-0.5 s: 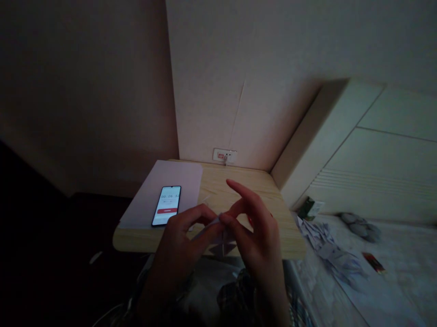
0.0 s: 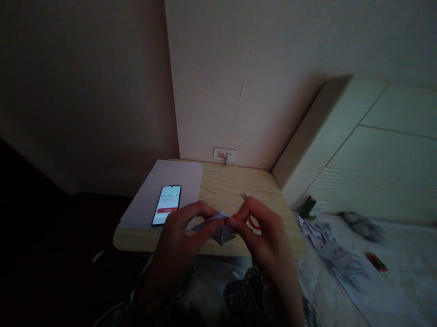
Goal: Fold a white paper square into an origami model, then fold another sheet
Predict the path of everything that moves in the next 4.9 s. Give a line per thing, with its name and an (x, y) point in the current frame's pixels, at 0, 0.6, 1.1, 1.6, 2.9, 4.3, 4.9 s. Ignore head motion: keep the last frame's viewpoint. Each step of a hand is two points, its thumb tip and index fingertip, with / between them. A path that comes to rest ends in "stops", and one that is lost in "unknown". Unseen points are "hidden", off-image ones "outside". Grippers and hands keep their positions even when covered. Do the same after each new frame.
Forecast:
folded white origami paper: (218, 225) (220, 230) (219, 225) (221, 222) (223, 219) (227, 219) (223, 221)
left hand: (222, 218)/(219, 225) (216, 209)/(215, 221) (212, 209)/(210, 217) (211, 204)/(202, 208) (229, 218)/(217, 201) (220, 208)/(220, 212) (217, 206)/(217, 224)
right hand: (226, 211)/(236, 231) (217, 217)/(226, 231) (212, 218)/(224, 230) (225, 214)/(228, 217) (236, 212)/(238, 213) (231, 208)/(237, 205) (230, 210)/(228, 211)

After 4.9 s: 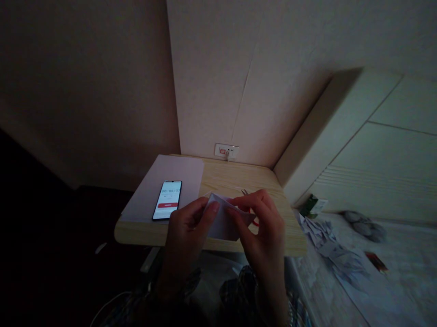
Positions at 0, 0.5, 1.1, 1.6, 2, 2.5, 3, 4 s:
folded white origami paper: (223, 217) (214, 224) (216, 217) (212, 220) (209, 222) (215, 220) (219, 221) (222, 213)
left hand: (217, 203)/(217, 220) (206, 199)/(205, 217) (202, 192)/(203, 209) (200, 191)/(203, 206) (200, 190)/(203, 201) (205, 193)/(211, 204) (213, 194)/(222, 201) (230, 219)/(226, 214)
right hand: (231, 207)/(228, 208) (228, 216)/(212, 209) (228, 211)/(222, 198) (230, 219)/(221, 200) (230, 224)/(211, 207) (243, 211)/(238, 204) (222, 213)/(234, 226) (231, 209)/(236, 208)

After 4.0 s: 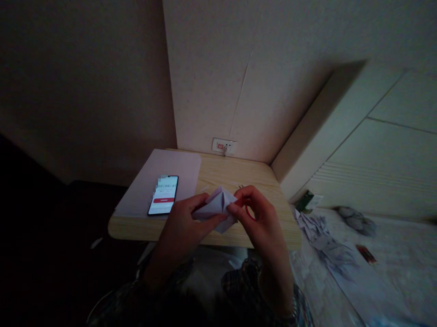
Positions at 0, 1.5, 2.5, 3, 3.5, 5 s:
folded white origami paper: (218, 208) (223, 218) (219, 220) (219, 223) (220, 227) (218, 223)
left hand: (227, 213)/(222, 208) (230, 219)/(224, 212) (223, 208)/(219, 220) (226, 210)/(224, 221) (228, 216)/(225, 225) (227, 215)/(223, 221)
right hand: (227, 204)/(232, 203) (233, 199)/(239, 213) (229, 207)/(232, 211) (230, 212)/(236, 215) (235, 214)/(238, 218) (229, 211)/(234, 216)

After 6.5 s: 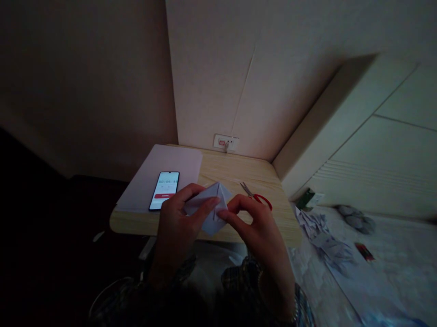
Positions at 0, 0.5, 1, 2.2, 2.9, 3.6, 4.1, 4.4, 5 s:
folded white origami paper: (212, 207) (213, 206) (218, 213) (216, 181) (224, 180) (232, 189) (241, 195) stops
left hand: (216, 197)/(212, 203) (216, 196)/(212, 202) (228, 208)/(222, 210) (213, 188)/(209, 181) (219, 195)/(207, 186) (219, 202)/(230, 198) (222, 211)/(238, 205) (227, 214)/(243, 203) (226, 215)/(236, 204)
right hand: (217, 208)/(225, 221) (220, 205)/(229, 219) (229, 202)/(231, 207) (225, 201)/(237, 188) (247, 195)/(248, 193) (237, 208)/(249, 188) (241, 210)/(241, 214) (239, 205)/(241, 206) (238, 203)/(251, 180)

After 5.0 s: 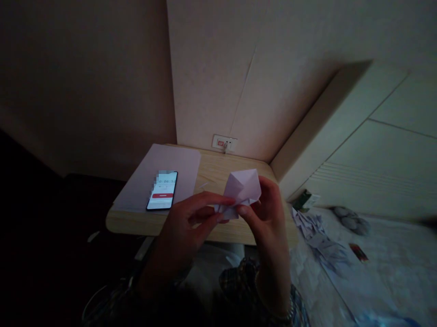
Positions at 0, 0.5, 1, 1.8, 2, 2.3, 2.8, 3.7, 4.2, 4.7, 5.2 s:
folded white origami paper: (239, 193) (237, 193) (236, 193) (233, 193) (233, 193) (234, 193) (234, 194) (233, 193) (231, 194) (229, 197) (223, 200)
left hand: (225, 214)/(234, 204) (228, 213)/(229, 198) (229, 208)/(222, 201) (226, 210)/(232, 203) (225, 209)/(231, 202) (226, 210)/(230, 206) (227, 211)/(235, 195) (229, 205)/(221, 197) (227, 206)/(230, 196) (230, 205)/(213, 181) (228, 202)/(220, 195)
right hand: (236, 202)/(250, 180) (236, 197)/(233, 197) (233, 197)/(233, 201) (231, 199)/(232, 203) (230, 202)/(231, 201) (237, 194)/(234, 202) (236, 195)/(236, 205) (233, 197)/(236, 206) (240, 194)/(238, 207) (236, 196)/(237, 208) (226, 202)/(233, 218)

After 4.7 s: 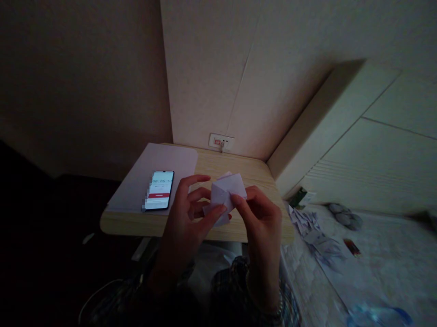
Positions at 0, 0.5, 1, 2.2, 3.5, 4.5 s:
folded white origami paper: (225, 196) (219, 199) (215, 198) (213, 195) (222, 205) (219, 219)
left hand: (226, 204)/(209, 180) (224, 201)/(217, 194) (218, 196)/(214, 196) (214, 195)/(210, 201) (218, 205)/(219, 198) (222, 207)/(218, 205)
right hand: (232, 195)/(233, 207) (223, 201)/(230, 217) (221, 204)/(223, 209) (210, 205)/(221, 218) (236, 199)/(236, 206) (225, 206)/(232, 217)

